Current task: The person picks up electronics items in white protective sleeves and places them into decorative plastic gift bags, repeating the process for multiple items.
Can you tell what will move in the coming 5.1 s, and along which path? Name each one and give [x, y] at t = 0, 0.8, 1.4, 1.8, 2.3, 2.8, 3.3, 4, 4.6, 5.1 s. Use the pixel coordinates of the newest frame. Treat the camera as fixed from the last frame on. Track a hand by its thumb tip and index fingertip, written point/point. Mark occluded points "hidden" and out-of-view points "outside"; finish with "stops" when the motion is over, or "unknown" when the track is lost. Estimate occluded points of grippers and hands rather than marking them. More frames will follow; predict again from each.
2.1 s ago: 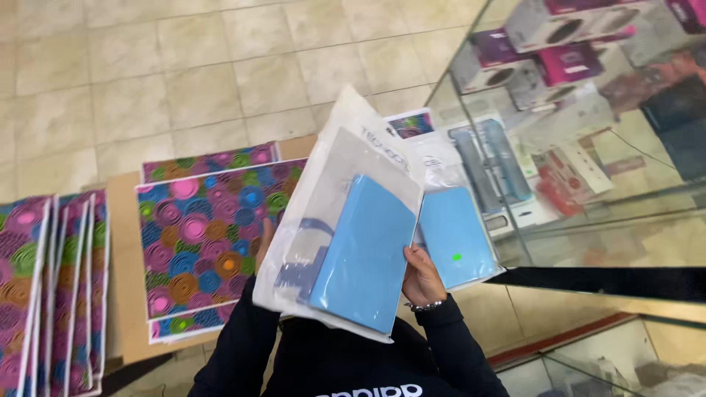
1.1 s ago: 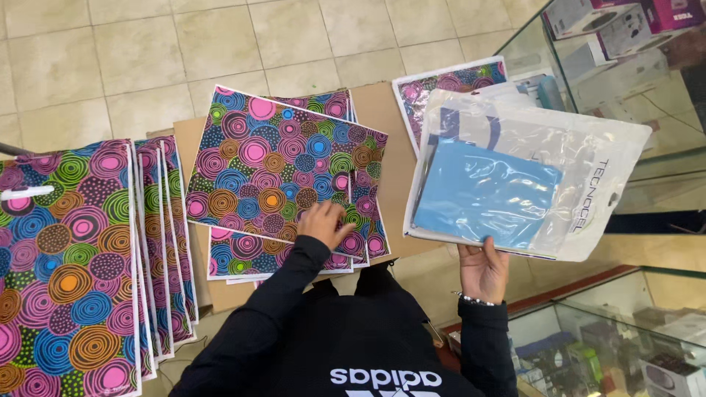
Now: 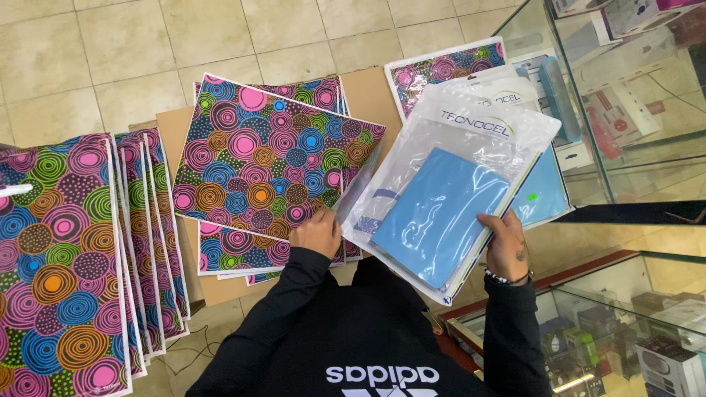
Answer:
white sleeve with blue tablet case: [447, 193] [449, 177] [421, 183] [436, 176] [427, 174] [425, 170] [395, 184] [386, 121] hidden hidden
colorful circle-patterned gift bag: [276, 165] [277, 170] [272, 178] [276, 172] [275, 184] [271, 196] [267, 199] [318, 194] [323, 206] [286, 306]
left hand: [339, 224]/[335, 215] [343, 244]/[334, 205] [342, 252]/[337, 214] [338, 249]/[330, 209] [346, 255]/[344, 212] [354, 267]/[351, 221] [364, 205]/[373, 193] [312, 96]/[310, 94] [158, 185]/[139, 185] [127, 387]/outside
right hand: [481, 221]/[486, 207] [455, 209]/[471, 190] [417, 206]/[441, 208] [427, 205]/[445, 202] [411, 198]/[431, 192] [391, 201]/[413, 199] [371, 229]/[362, 234] [382, 209]/[394, 198] [437, 143]/[436, 113] [414, 112]/[408, 106]

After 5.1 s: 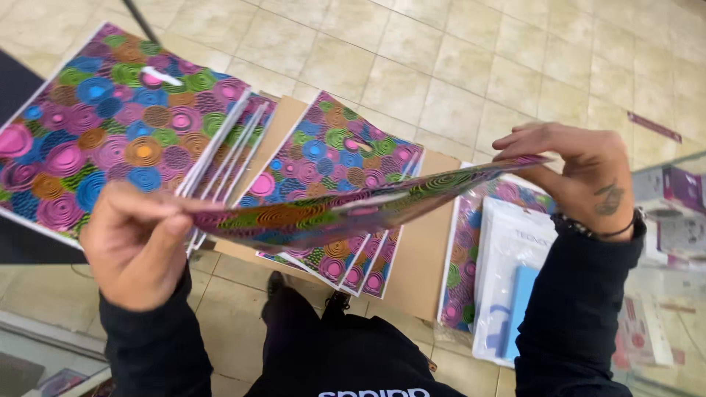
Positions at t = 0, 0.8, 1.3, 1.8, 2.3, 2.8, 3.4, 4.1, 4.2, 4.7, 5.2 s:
white sleeve with green-stickered blue tablet case: [513, 281] [513, 281] [513, 281] [513, 281] [513, 281] [513, 281] [513, 281] [513, 281] [513, 281] [521, 284] [549, 286]
colorful circle-patterned gift bag: [359, 212] outside [138, 156] [120, 142] stops
colorful circle-patterned gift bag: [322, 176] [322, 176] [322, 176] [322, 176] [331, 193] [330, 186] [383, 188] [404, 214] [424, 222] [456, 222] [456, 222]
left hand: [195, 212]/[177, 212] outside [126, 16]/[127, 20] [286, 134]/[289, 128] [329, 305]/[351, 284] [337, 262]/[334, 259] [301, 235]/[297, 226] [389, 299]/[383, 290] [426, 309]/[410, 306] [455, 307]/[438, 312] [502, 287]/[508, 297]
right hand: [498, 166]/[497, 159] [212, 40]/[217, 53] [281, 124]/[286, 126] [343, 216]/[336, 219] [379, 273]/[374, 276] [381, 263]/[381, 240] [366, 250]/[358, 227] [438, 293]/[425, 309] [470, 315]/[453, 330] [567, 361]/[543, 369] [584, 360]/[595, 355]

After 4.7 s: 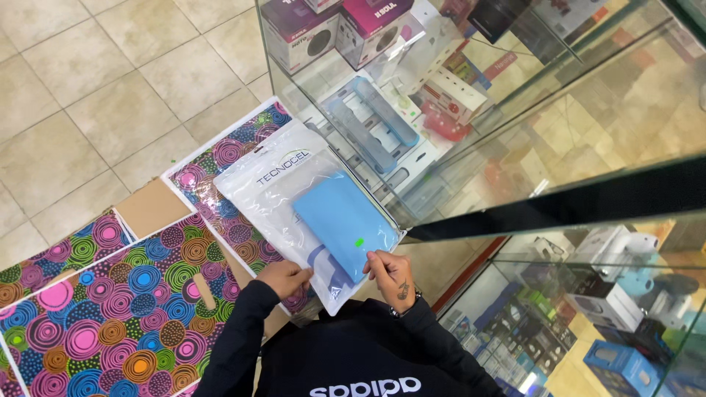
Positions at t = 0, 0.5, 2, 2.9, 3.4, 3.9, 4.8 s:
white sleeve with green-stickered blue tablet case: [311, 215] [303, 217] [317, 226] [290, 262] [274, 276] [274, 253] [249, 275]
colorful circle-patterned gift bag: [121, 320] [121, 320] [93, 322] [66, 336] [49, 352] [44, 377] [88, 354]
left hand: [308, 270]/[304, 286] [267, 270]/[286, 264] [215, 342]/[210, 329] [193, 354]/[191, 343] [196, 362]/[182, 330] [206, 389]/[194, 339] [186, 244]/[189, 217]
right hand: [368, 251]/[363, 273] [381, 230]/[390, 212] [331, 283]/[339, 280] [304, 299]/[317, 297] [291, 304]/[305, 303] [265, 303]/[285, 284] [212, 351]/[226, 334]

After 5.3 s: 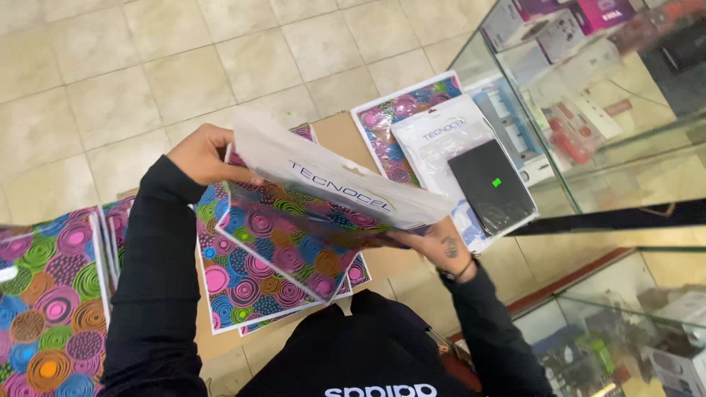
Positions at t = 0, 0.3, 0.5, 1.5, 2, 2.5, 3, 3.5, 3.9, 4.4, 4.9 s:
white sleeve with green-stickered blue tablet case: [336, 176] [301, 231] hidden hidden hidden hidden hidden hidden hidden hidden hidden
colorful circle-patterned gift bag: [303, 237] [305, 257] [304, 288] outside [52, 377] [16, 385] stops
colorful circle-patterned gift bag: [254, 281] [254, 281] [254, 281] [254, 281] [254, 281] [254, 281] [257, 249] [256, 243] [260, 242] [291, 223] [301, 229]
left hand: [258, 180]/[259, 164] [206, 268]/[177, 264] [199, 309]/[171, 311] outside outside [143, 252]/[140, 237] [337, 309]/[333, 295] [337, 296]/[331, 290] [339, 297]/[334, 296] [253, 278]/[251, 277] [237, 305]/[239, 298]
right hand: [388, 235]/[399, 197] [419, 219]/[408, 178] [409, 219]/[397, 183] outside [124, 231]/[130, 214] [233, 238]/[235, 231] [362, 270]/[363, 270] [376, 241]/[376, 229] [361, 240]/[350, 225] [341, 222]/[323, 218] [334, 293]/[332, 263]

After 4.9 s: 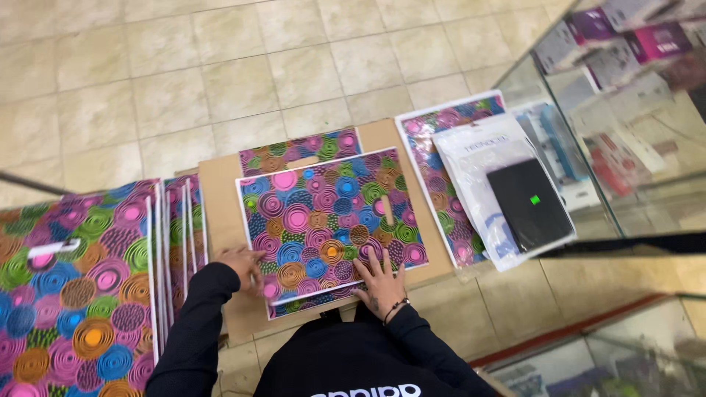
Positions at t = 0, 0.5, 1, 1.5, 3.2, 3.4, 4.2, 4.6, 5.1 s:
white sleeve with black tablet case: [505, 190] [505, 190] [494, 191] [520, 186] [437, 194] [444, 197] [483, 217] [464, 235] [460, 234]
colorful circle-patterned gift bag: [329, 224] [311, 224] [296, 218] [296, 218] [296, 218] [296, 218] [296, 213] [291, 212] [288, 209]
left hand: [260, 289]/[262, 283] [365, 255]/[365, 247] [451, 236]/[439, 250] [494, 221]/[484, 234] [314, 256]/[315, 236] [433, 294]/[432, 294] [352, 278]/[350, 274] [343, 272]/[346, 269] [342, 280]/[344, 260]
right hand: [353, 291]/[355, 261] [413, 271]/[415, 263] [531, 255]/[526, 253] [563, 233]/[558, 230] [434, 247]/[434, 235] [439, 249]/[441, 238] [474, 263]/[476, 255] [466, 283]/[477, 271] [461, 282]/[469, 278]

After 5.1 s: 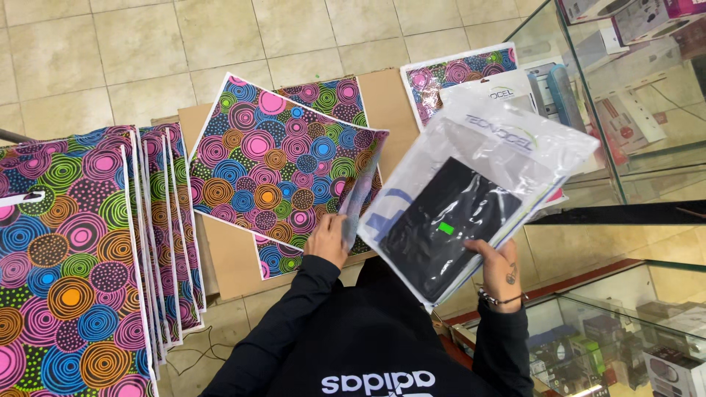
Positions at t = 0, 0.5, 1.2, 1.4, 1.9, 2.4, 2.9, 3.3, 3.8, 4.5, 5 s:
white sleeve with black tablet case: [469, 198] [442, 187] [456, 180] [443, 180] [416, 194] [393, 128] [377, 155] hidden hidden hidden hidden
colorful circle-patterned gift bag: [285, 168] [282, 168] [290, 200] [293, 202] [289, 200] [315, 184] [371, 172] [377, 186] [294, 342] [65, 276] [118, 276]
left hand: [343, 243]/[345, 222] [349, 249]/[353, 211] [367, 265]/[369, 219] [380, 255]/[377, 211] [365, 148]/[377, 133] [314, 107]/[311, 99] [257, 164]/[225, 155] [270, 256]/[245, 253] outside outside outside
right hand: [468, 247]/[475, 243] [437, 231]/[443, 222] [408, 223]/[427, 215] [391, 232]/[398, 224] [351, 246]/[359, 238] [399, 215]/[403, 207] [485, 144]/[509, 96] [493, 108]/[515, 50] [335, 262]/[332, 231] [109, 156]/[122, 147] [199, 153]/[206, 139]

